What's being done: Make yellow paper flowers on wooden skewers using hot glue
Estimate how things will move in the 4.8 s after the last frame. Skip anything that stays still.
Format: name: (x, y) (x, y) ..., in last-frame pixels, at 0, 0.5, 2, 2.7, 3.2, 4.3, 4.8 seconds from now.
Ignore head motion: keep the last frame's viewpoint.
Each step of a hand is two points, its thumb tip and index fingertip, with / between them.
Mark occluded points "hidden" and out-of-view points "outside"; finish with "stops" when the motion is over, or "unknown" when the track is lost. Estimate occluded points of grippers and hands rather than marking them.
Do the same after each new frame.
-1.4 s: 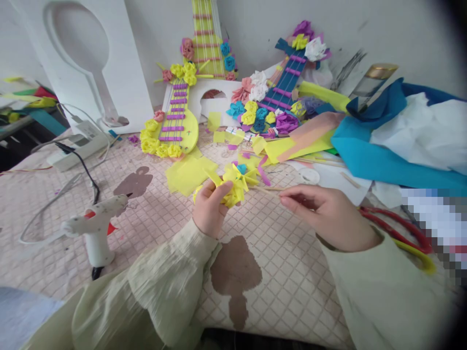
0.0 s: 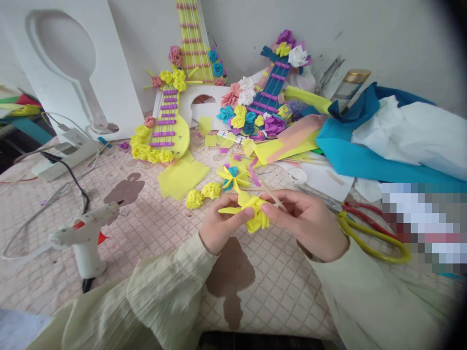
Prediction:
yellow paper flower: (252, 212) (251, 216) (256, 226) (253, 223) (254, 223) (251, 227) (251, 225)
wooden skewer: (275, 198) (279, 195) (270, 212) (271, 201) (255, 210) (250, 211) (252, 214)
left hand: (253, 209)/(249, 205) (250, 207)/(246, 209) (251, 211)/(253, 219) (256, 217)/(255, 221) (254, 215)/(253, 212) stops
right hand: (263, 209)/(259, 202) (261, 208)/(258, 203) (259, 222)/(266, 223) (261, 212)/(263, 210) (263, 209)/(268, 219) (263, 211)/(250, 212) (257, 215)/(254, 216)

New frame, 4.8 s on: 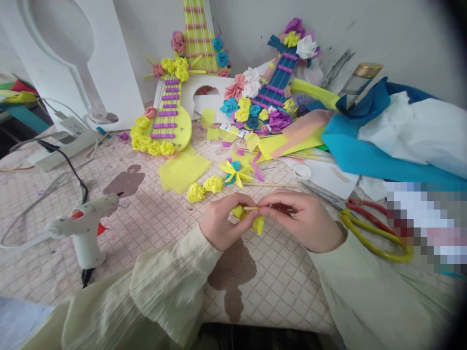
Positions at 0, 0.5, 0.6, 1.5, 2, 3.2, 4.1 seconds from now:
right hand: (261, 210)/(258, 210) (262, 209)/(257, 212) (263, 208)/(256, 210) (262, 209)/(257, 212) (262, 211)/(258, 215) (261, 211)/(263, 224) (264, 207)/(260, 208)

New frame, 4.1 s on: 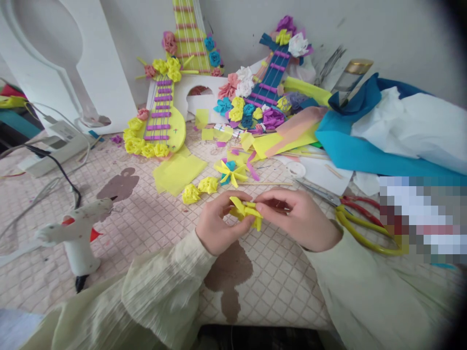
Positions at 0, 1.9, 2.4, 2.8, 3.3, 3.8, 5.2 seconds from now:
white hot glue gun: (76, 231) (76, 231) (76, 231) (57, 242) (238, 284) (237, 272) (237, 268)
left hand: (253, 218)/(251, 202) (197, 193)/(203, 175) (74, 262)/(33, 265) (92, 245)/(93, 238) (227, 283)/(230, 273) (229, 276)/(229, 270) (230, 274)/(228, 270)
right hand: (259, 207)/(254, 208) (259, 201)/(257, 208) (258, 205)/(258, 210) (256, 207)/(260, 218) (260, 207)/(257, 217) (258, 207)/(260, 223) (257, 208)/(255, 219)

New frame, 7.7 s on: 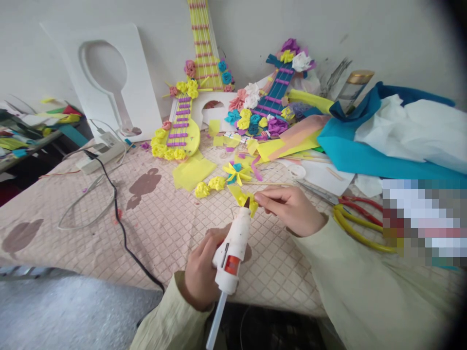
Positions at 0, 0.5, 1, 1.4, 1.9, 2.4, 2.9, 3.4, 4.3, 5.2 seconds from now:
yellow paper flower: (244, 199) (246, 201) (247, 202) (247, 202) (253, 193) (249, 198) (248, 200) stops
wooden skewer: (255, 196) (256, 197) (256, 196) (256, 195) (264, 187) (259, 193) (257, 193) (257, 195) (257, 199) (257, 200)
white hot glue gun: (233, 248) (195, 244) (120, 200) (125, 200) stops
left hand: (233, 252)/(232, 241) (205, 248)/(203, 240) (141, 201)/(132, 211) (94, 243)/(72, 249) (265, 205)/(261, 192) (256, 209)/(253, 199) (254, 213)/(250, 204) (255, 211)/(251, 202) stops
right hand: (254, 197)/(253, 206) (255, 196)/(262, 212) (255, 196)/(264, 210) (256, 196)/(261, 210) (265, 190)/(273, 205) (258, 193)/(258, 202) (259, 192)/(264, 207) (257, 195)/(256, 203) (255, 200)/(253, 202) (255, 202)/(255, 203)

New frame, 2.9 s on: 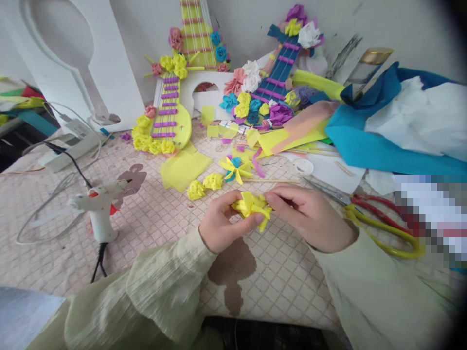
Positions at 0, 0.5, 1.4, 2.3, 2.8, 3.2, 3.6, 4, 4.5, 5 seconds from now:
yellow paper flower: (252, 206) (251, 206) (250, 207) (250, 208) (245, 200) (239, 196) stops
left hand: (261, 222)/(255, 212) (262, 220)/(256, 208) (262, 220)/(257, 208) (263, 218)/(259, 207) (257, 209)/(250, 202) (251, 204)/(245, 195) stops
right hand: (267, 197)/(274, 215) (265, 201)/(263, 210) (263, 207)/(259, 208) (263, 211)/(262, 210) (269, 205)/(260, 200) (272, 203)/(268, 198) (271, 205)/(269, 203) (273, 204)/(270, 202) (275, 202)/(269, 200) (273, 201)/(267, 202)

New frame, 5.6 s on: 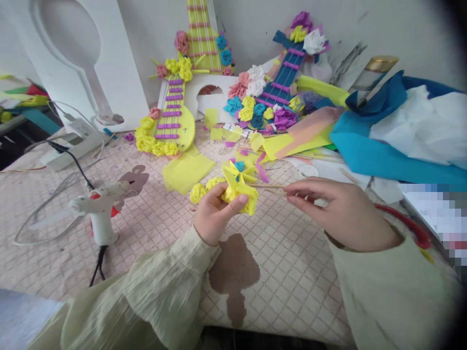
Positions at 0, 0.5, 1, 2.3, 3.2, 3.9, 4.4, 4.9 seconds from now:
yellow paper flower: (240, 192) (249, 203) (252, 210) (239, 186) (250, 182) (257, 204) (253, 202) (251, 199)
wooden skewer: (274, 188) (269, 213) hidden (271, 188) hidden hidden hidden hidden
left hand: (245, 197)/(243, 189) (261, 206)/(254, 201) (263, 218)/(256, 203) (244, 189)/(240, 181) (251, 180)/(245, 179) (242, 192)/(253, 189) (249, 193)/(253, 186) (249, 191)/(247, 187)
right hand: (290, 197)/(283, 192) (263, 222)/(256, 208) (260, 219)/(259, 212) (300, 169)/(289, 180) (257, 182)/(257, 174) (265, 207)/(268, 205) (262, 197)/(264, 193) (255, 197)/(257, 193)

